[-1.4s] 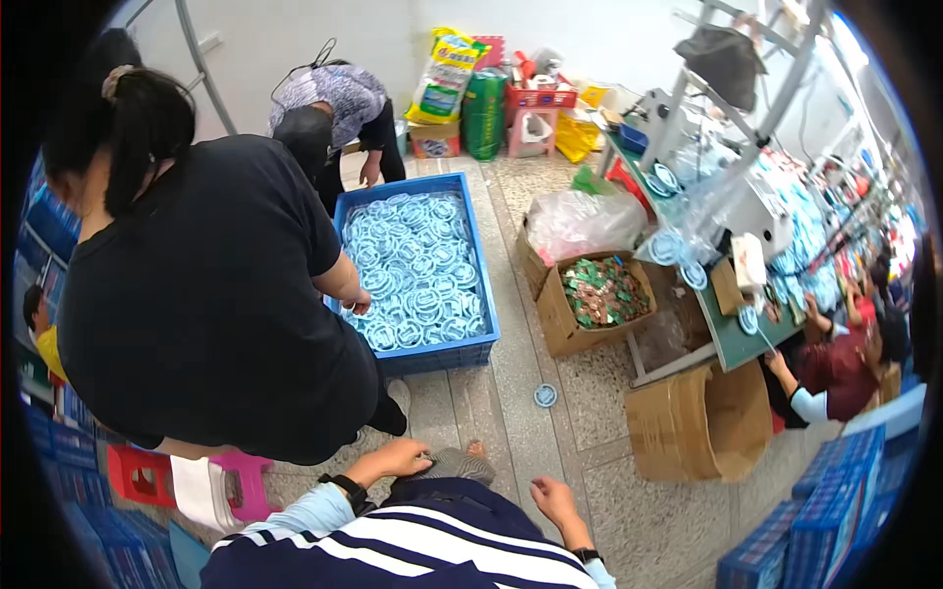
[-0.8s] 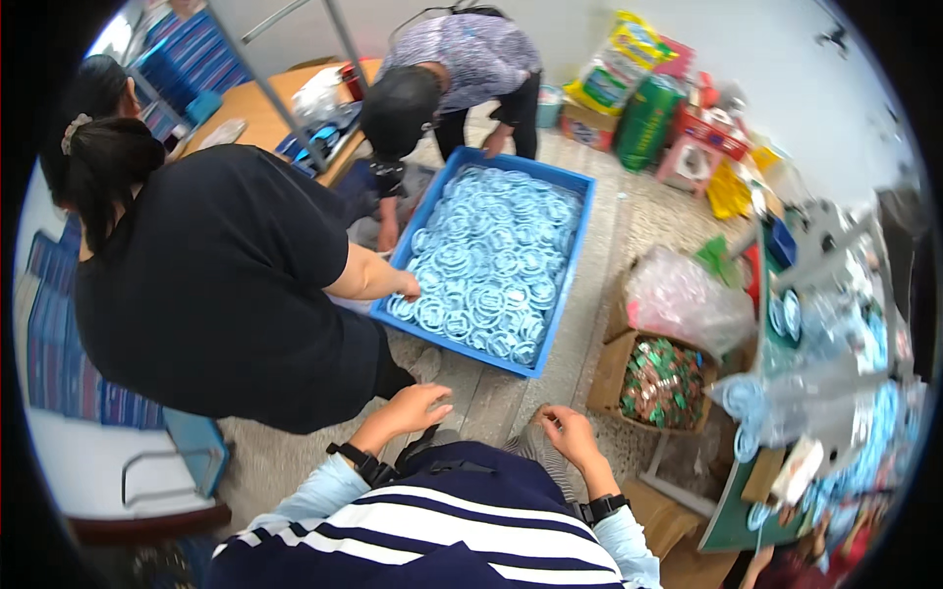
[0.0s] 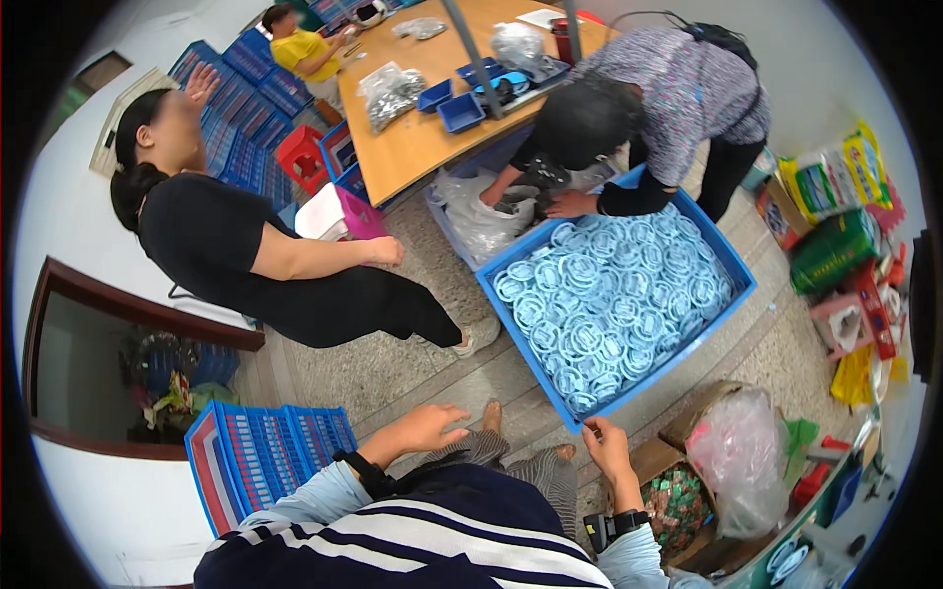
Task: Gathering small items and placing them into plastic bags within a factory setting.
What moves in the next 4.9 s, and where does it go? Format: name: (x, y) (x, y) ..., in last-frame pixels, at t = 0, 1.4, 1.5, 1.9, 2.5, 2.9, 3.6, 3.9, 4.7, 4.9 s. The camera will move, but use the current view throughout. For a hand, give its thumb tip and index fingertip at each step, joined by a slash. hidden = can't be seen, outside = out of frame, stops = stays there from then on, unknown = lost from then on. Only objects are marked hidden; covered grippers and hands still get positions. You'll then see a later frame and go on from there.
clear plastic bag: hidden (495, 228) (518, 210) (537, 257) (553, 285) (496, 259) (416, 306) (351, 310) (403, 148) (414, 154)
clear plastic bag: hidden hidden hidden hidden (466, 210) (445, 196) (393, 255) (346, 241) (327, 147) (337, 147)
left hand: (466, 434)/(468, 417) (431, 317)/(434, 315) (443, 296)/(447, 296) (469, 248)/(463, 238) (452, 205)/(451, 209) (448, 209)/(446, 213) (366, 265)/(379, 268) (333, 262)/(347, 264) (317, 149)/(318, 156) (328, 148)/(329, 154)
right hand: (586, 429)/(589, 422) (507, 203)/(502, 211) (527, 198)/(524, 206) (542, 242)/(539, 245) (556, 275)/(555, 272) (494, 233)/(500, 229) (385, 270)/(387, 278) (326, 270)/(330, 276) (424, 114)/(420, 124) (427, 115)/(438, 116)

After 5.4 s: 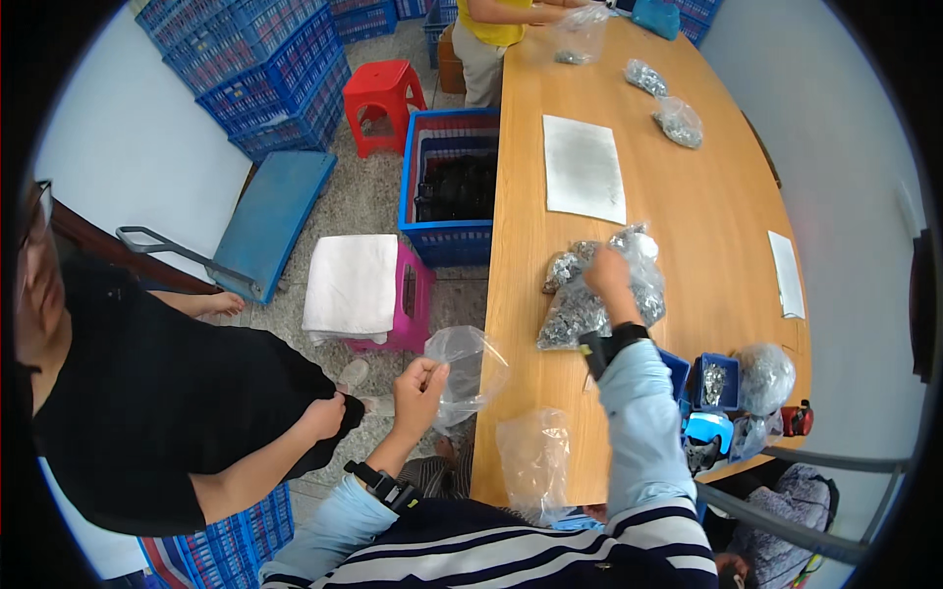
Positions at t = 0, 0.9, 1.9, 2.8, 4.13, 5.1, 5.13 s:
clear plastic bag: (464, 373) (502, 283) (510, 320) (492, 308) (549, 359) (469, 328) (467, 330)
small packet of metal parts: hidden (600, 248) (552, 348) (519, 318) hidden hidden hidden
left hand: (445, 370)/(444, 375) (491, 267)/(487, 273) (550, 393)/(559, 382) (516, 363)/(507, 345) (542, 331)/(548, 335) (504, 343)/(512, 349) (498, 341)/(508, 347)
right hand: (588, 273)/(596, 254) (607, 228)/(605, 229) (578, 373)/(562, 368) (515, 357)/(503, 346) (556, 374)/(588, 335) (536, 449)/(554, 400) (535, 458)/(552, 419)

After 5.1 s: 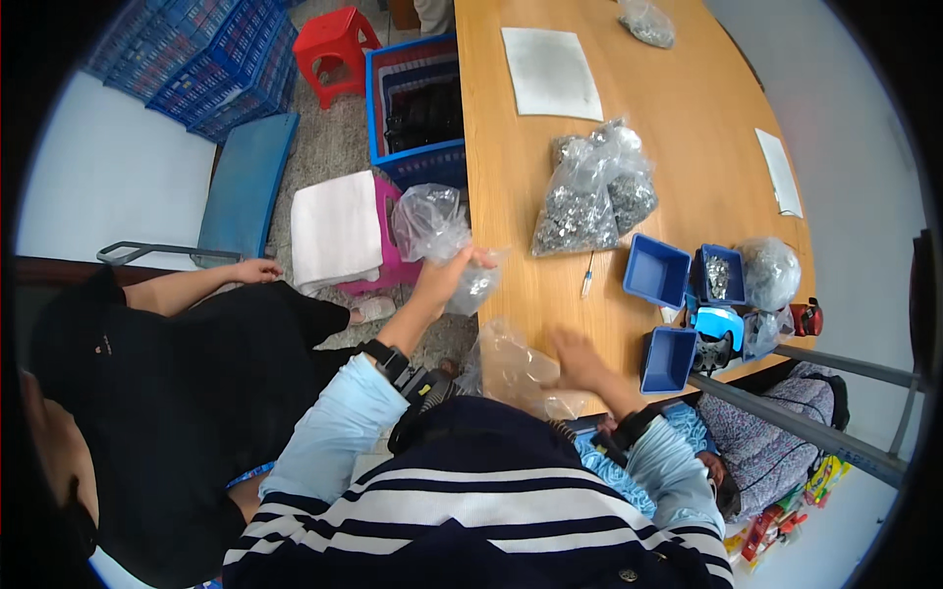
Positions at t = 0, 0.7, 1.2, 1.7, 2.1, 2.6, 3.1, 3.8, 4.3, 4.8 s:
clear plastic bag: (523, 371) (538, 341) (602, 373) (618, 322) (612, 345) (593, 421) stops
clear plastic bag: (445, 243) (483, 319) (546, 313) (569, 264) (552, 260) (550, 260) (545, 303) (501, 287) (520, 321) (519, 345)
knotted small bag of metal parts: (614, 137) (614, 137) (617, 141) (635, 158) (635, 148) stops
left hand: (479, 249)/(491, 254) (513, 329)/(515, 318) (575, 323)/(574, 309) (594, 276)/(586, 259) (578, 274)/(575, 262) (520, 268)/(523, 256) (504, 220)/(506, 220) (497, 265)/(498, 264) (516, 313)/(520, 298) (528, 335)/(527, 326)
right hand: (541, 368)/(551, 324) (594, 215)/(592, 221) (627, 143)/(632, 135) (648, 150)/(664, 146) (599, 192)/(585, 143) (579, 269)/(589, 269) (480, 250)/(489, 248) (504, 310)/(514, 273) (523, 334)/(529, 316) (538, 344)/(541, 335)

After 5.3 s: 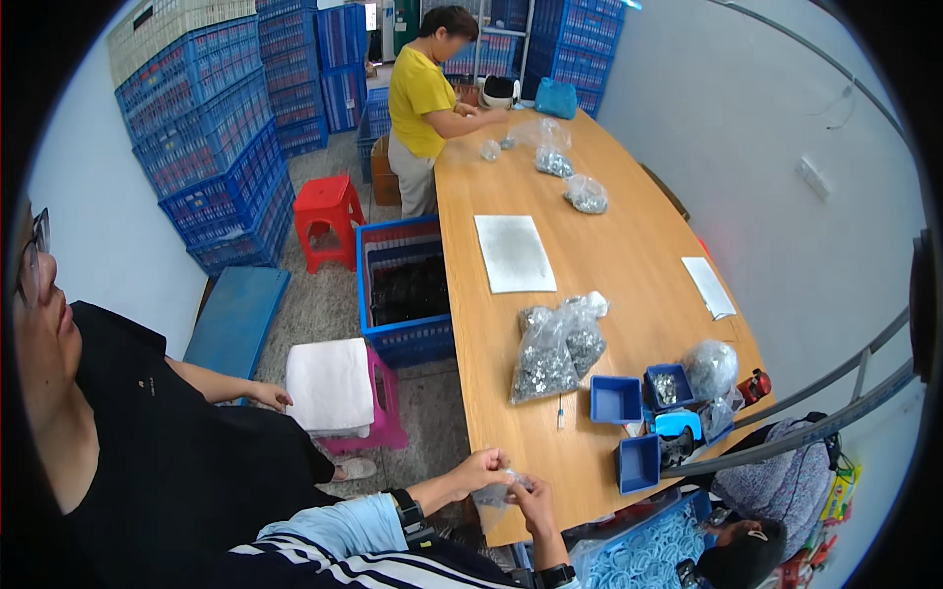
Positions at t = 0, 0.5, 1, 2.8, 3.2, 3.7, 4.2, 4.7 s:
clear plastic bag: (498, 492) (523, 470) (551, 461) (546, 478) (582, 444) (592, 445) stops
large bag of metal clips: (544, 364) (544, 364) (544, 364) (544, 364) (544, 364) (546, 371) (549, 394) (553, 402)
left hand: (511, 479)/(509, 468) (529, 470)/(529, 452) (559, 463)/(566, 445) (537, 486)/(551, 474) (552, 369)/(535, 340) (545, 390)/(557, 383) (530, 402)/(533, 392) (533, 387)/(534, 385)
right hand: (512, 483)/(509, 480) (525, 481)/(532, 475) (547, 475)/(547, 475) (545, 469)/(539, 477) (601, 449)/(594, 463) (578, 400)/(594, 388) (565, 418)/(578, 418) (560, 426)/(576, 414)

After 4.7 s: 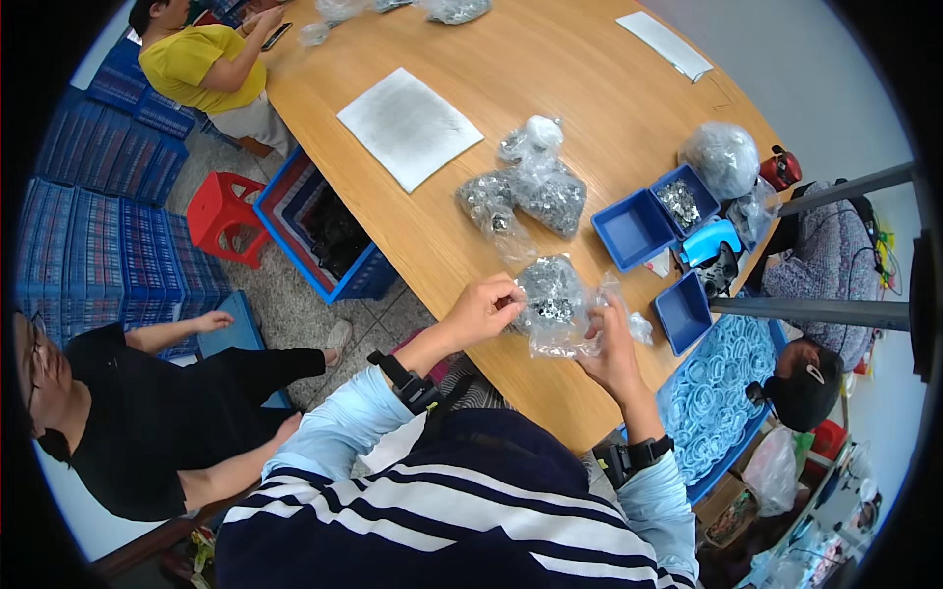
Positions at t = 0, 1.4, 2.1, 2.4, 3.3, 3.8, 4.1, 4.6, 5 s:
clear plastic bag: hidden (664, 414) (588, 456) (575, 439) (631, 438) (665, 428) (608, 371) (603, 334) (536, 399)
large bag of metal clips: (556, 302) (584, 450) (478, 507) (490, 442) (546, 416) (565, 486) (587, 493) (653, 417) (617, 392)
left hand: (521, 307)/(522, 303) (581, 430)/(576, 424) (415, 509)/(450, 482) (434, 440)/(451, 411) (615, 418)/(616, 406) (628, 428)/(618, 410) (581, 357)/(574, 355) (588, 347)/(567, 340) (535, 349)/(511, 348)
right hand: (578, 338)/(592, 319) (652, 435)/(658, 435) (600, 443)/(603, 437) (580, 412)/(572, 403) (584, 416)/(584, 402) (603, 503)/(581, 508) (627, 504)/(614, 507) (718, 379)/(711, 370) (677, 360)/(669, 356)

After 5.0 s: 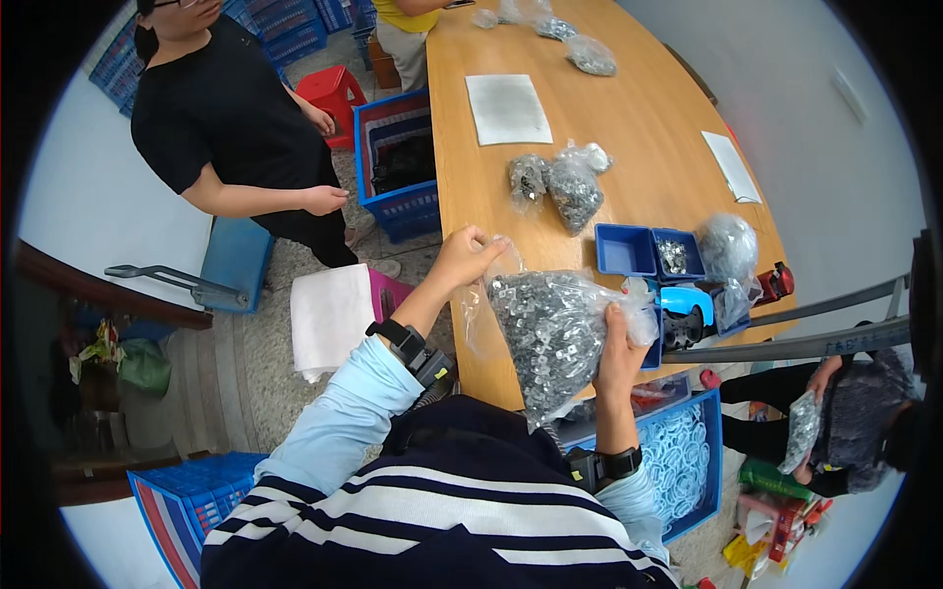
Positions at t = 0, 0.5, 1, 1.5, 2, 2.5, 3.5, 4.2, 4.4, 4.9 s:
clear plastic bag: (483, 302) (495, 204) (440, 211) (435, 231) (434, 239) (420, 227) (325, 127) (433, 221) (430, 237) (370, 239)
large bag of metal clips: (553, 331) (552, 315) (552, 267) (541, 254) (552, 249) (550, 266) (495, 216) (546, 180) (541, 204) (527, 231)
left hand: (508, 249)/(490, 247) (512, 250)/(512, 241) (491, 293)/(477, 261) (506, 312)/(499, 317) (504, 313)/(509, 315) (492, 320)/(488, 316) (401, 203)/(392, 197) (469, 210)/(492, 220) (480, 228)/(504, 243) (460, 282)/(460, 281)
right hand: (616, 308)/(611, 305) (611, 301)/(608, 295) (603, 262)/(591, 258) (600, 236)/(592, 233) (601, 222)/(593, 226) (599, 230)/(593, 225) (559, 161)/(553, 153) (609, 118)/(598, 117) (571, 129)/(567, 131) (567, 190)/(558, 189)

